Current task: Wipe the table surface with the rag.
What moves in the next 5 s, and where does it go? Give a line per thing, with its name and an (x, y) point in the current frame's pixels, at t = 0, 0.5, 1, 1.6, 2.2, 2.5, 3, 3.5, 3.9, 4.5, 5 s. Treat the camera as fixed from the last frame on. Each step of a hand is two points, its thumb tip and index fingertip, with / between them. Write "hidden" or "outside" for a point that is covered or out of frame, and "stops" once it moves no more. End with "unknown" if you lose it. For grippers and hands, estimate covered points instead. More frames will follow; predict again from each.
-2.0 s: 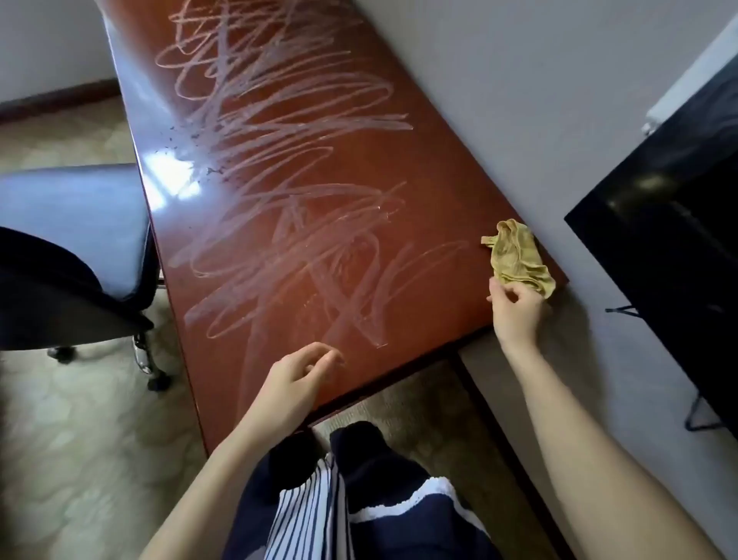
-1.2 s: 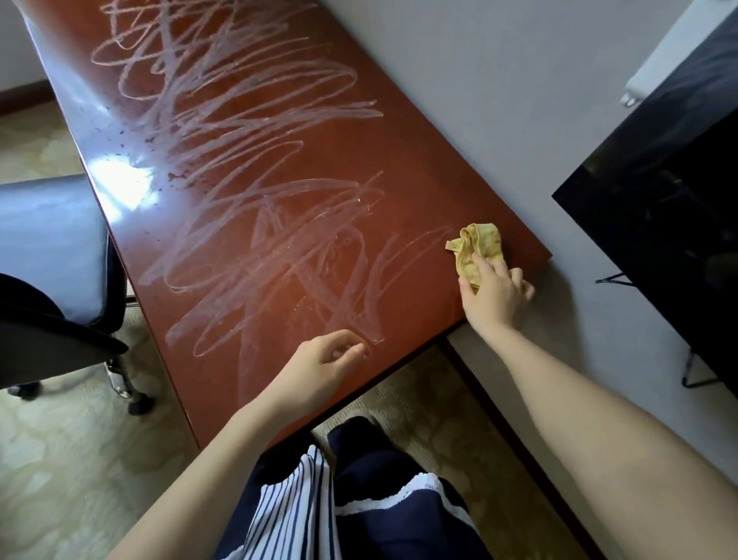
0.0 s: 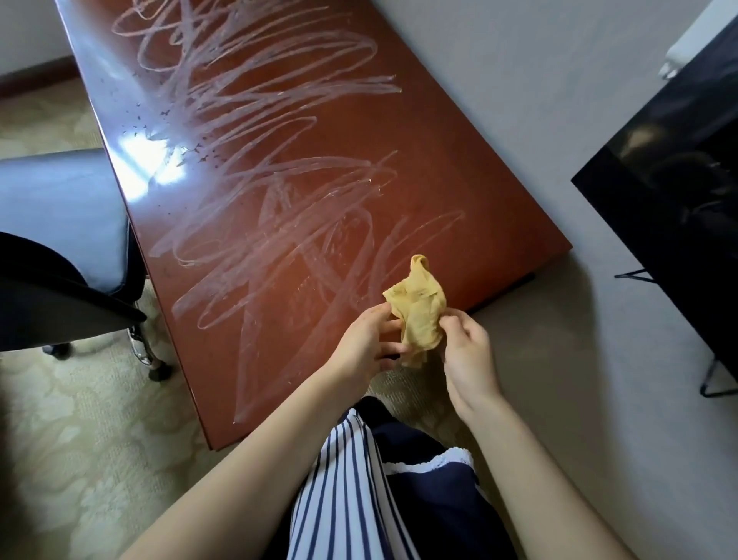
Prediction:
yellow rag: (417, 309) (418, 313) (425, 330) (515, 239) (380, 303) (405, 316) (482, 212) (410, 270) (501, 260) (475, 249) (356, 345)
left hand: (391, 303)/(401, 309) (415, 299)/(424, 296) (423, 309)/(425, 312) (385, 304)/(399, 306) (352, 370)/(317, 300) (359, 372)/(339, 296) (377, 373)/(378, 313) (363, 363)/(380, 316) (361, 362)/(380, 317) (365, 360)/(381, 316) (309, 382)/(268, 305)
right hand: (440, 316)/(425, 312) (438, 283)/(422, 287) (434, 307)/(442, 262) (505, 247)/(522, 224) (369, 328)/(367, 307) (414, 345)/(403, 322) (482, 220)/(490, 207) (413, 286)/(400, 267) (513, 282)/(503, 257) (464, 261)/(468, 241) (372, 362)/(348, 348)

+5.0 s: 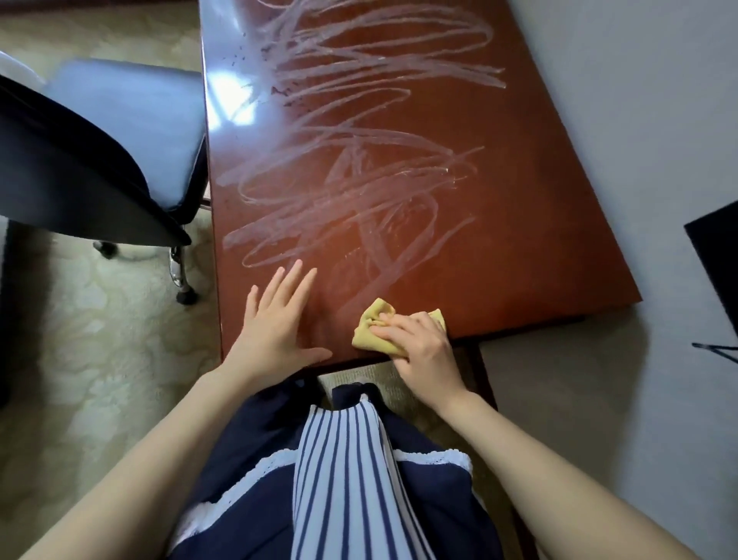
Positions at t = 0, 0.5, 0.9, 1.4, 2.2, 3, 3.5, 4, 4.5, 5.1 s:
yellow rag: (386, 328) (266, 343) (250, 348) (395, 291) (259, 335) (272, 255) (244, 327) (299, 295) (237, 226) (314, 290)
left hand: (329, 349)/(312, 263) (245, 400)/(192, 322) (245, 380)/(192, 318) (275, 366)/(211, 299) (254, 383)/(214, 302) (240, 378)/(203, 301) (206, 334)/(177, 287) (245, 326)/(216, 274) (237, 326)/(215, 274) (281, 293)/(249, 239)
right hand: (395, 350)/(375, 329) (281, 351)/(262, 354) (271, 358)/(249, 358) (414, 311)/(396, 289) (268, 357)/(249, 345) (280, 265)/(270, 248) (258, 350)/(238, 339) (334, 306)/(302, 295) (231, 234)/(229, 225) (331, 311)/(312, 295)

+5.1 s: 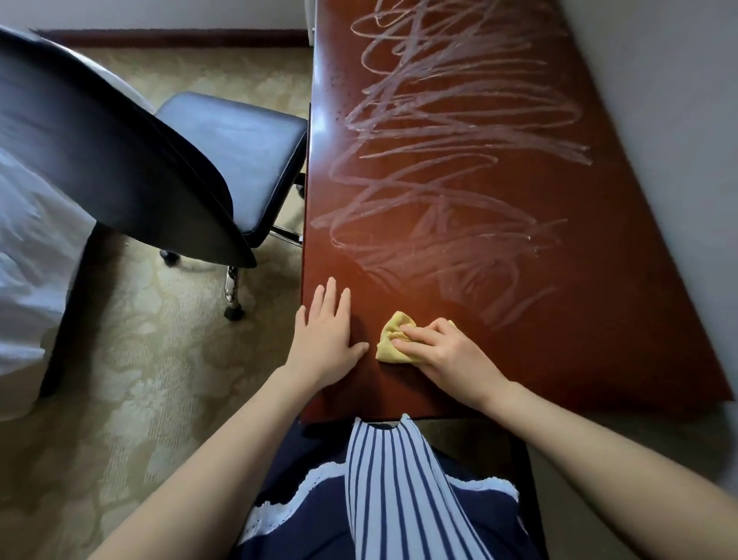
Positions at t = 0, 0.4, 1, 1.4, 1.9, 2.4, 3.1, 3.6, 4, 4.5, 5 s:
yellow rag: (400, 339) (527, 334) (474, 295) (485, 347) (494, 264) (377, 312) (406, 248) (345, 265) (408, 304) (505, 322) (615, 312)
left hand: (367, 338)/(345, 281) (419, 356)/(368, 284) (418, 359)/(370, 283) (419, 359)/(370, 284) (389, 343)/(363, 274) (362, 357)/(327, 273) (339, 369)/(326, 273) (338, 366)/(325, 272) (354, 361)/(324, 273) (427, 310)/(389, 255) (498, 354)/(495, 283)
right hand: (414, 363)/(398, 345) (535, 367)/(528, 335) (478, 313)/(471, 291) (500, 375)/(489, 350) (500, 272)/(495, 255) (390, 330)/(373, 314) (421, 255)/(405, 243) (356, 278)/(339, 261) (427, 322)/(404, 301) (519, 344)/(503, 316) (625, 340)/(612, 307)

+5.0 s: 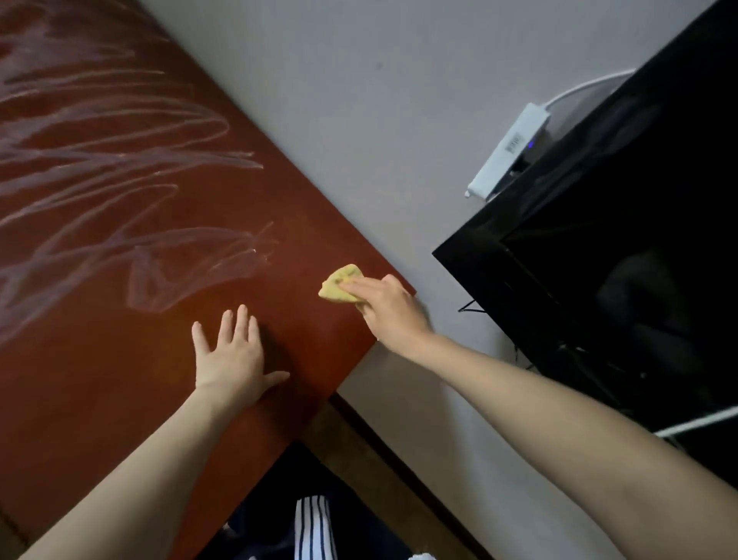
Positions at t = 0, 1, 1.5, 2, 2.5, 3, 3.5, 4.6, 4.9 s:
yellow rag: (343, 284) (304, 252) (321, 303) (363, 240) (291, 287) (374, 289) (376, 279) (306, 222) (273, 258)
left hand: (290, 366)/(250, 309) (271, 330)/(252, 305) (256, 323)/(249, 304) (254, 325)/(249, 305) (251, 324)/(249, 304) stops
right hand: (358, 300)/(339, 282) (304, 270)/(298, 249) (342, 323)/(325, 306) (365, 251)/(359, 241) (291, 309)/(287, 292) (380, 310)/(375, 293) (365, 289)/(371, 278) (302, 219)/(303, 208) (270, 272)/(260, 257)

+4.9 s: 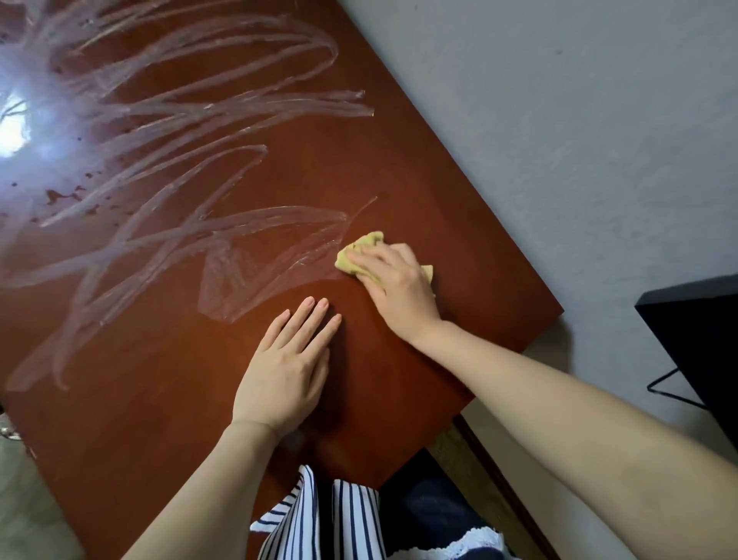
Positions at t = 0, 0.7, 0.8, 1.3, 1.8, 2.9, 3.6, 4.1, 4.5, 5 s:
yellow rag: (369, 255) (476, 220) (463, 197) (340, 232) (428, 285) (331, 240) (358, 272) (251, 285) (188, 432) (186, 338)
left hand: (326, 347)/(333, 316) (324, 350)/(333, 319) (326, 349)/(334, 316) (324, 349)/(331, 318) (324, 350)/(332, 318) (342, 358)/(342, 311) (143, 444)/(107, 397) (142, 455)/(71, 396) (172, 505)/(61, 399) (150, 483)/(79, 383)
right hand: (364, 274)/(353, 252) (478, 220)/(482, 207) (468, 197)/(468, 183) (328, 246)/(319, 224) (436, 305)/(425, 284) (322, 254)/(309, 238) (368, 289)/(350, 275) (256, 288)/(250, 264) (183, 453)/(154, 447) (205, 350)/(178, 350)

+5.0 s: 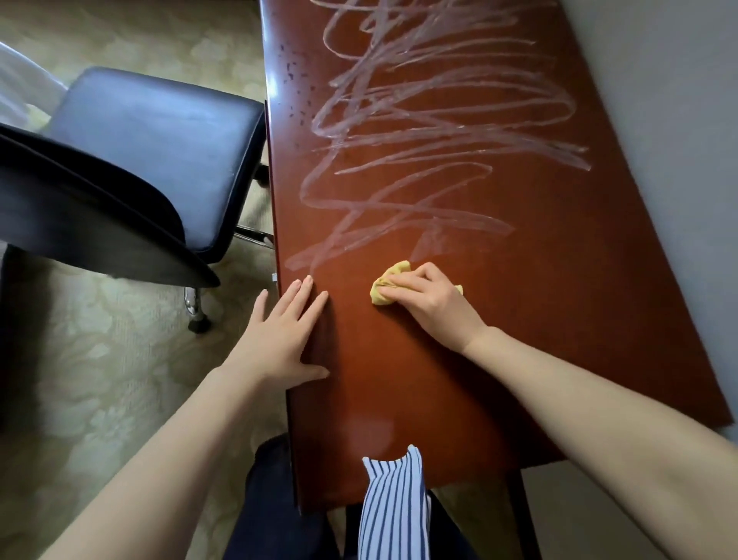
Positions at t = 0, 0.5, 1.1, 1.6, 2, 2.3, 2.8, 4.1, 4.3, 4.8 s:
yellow rag: (394, 283) (330, 232) (311, 353) (461, 387) (531, 312) (441, 255) (402, 256) (483, 329) (521, 301) (483, 229)
left hand: (332, 370)/(324, 281) (231, 333)/(254, 286) (232, 324)/(267, 268) (288, 306)/(334, 263) (292, 276)/(338, 250) (315, 245)/(321, 249) (339, 232)/(362, 237) (316, 312)/(393, 269) (318, 304)/(392, 269) (322, 302)/(391, 267)
right hand: (401, 297)/(387, 289) (322, 237)/(315, 217) (297, 376)/(303, 343) (443, 401)/(457, 381) (519, 315)/(533, 301) (428, 259)/(436, 240) (395, 277)/(392, 247) (474, 353)/(478, 320) (515, 319)/(521, 292) (473, 230)/(477, 206)

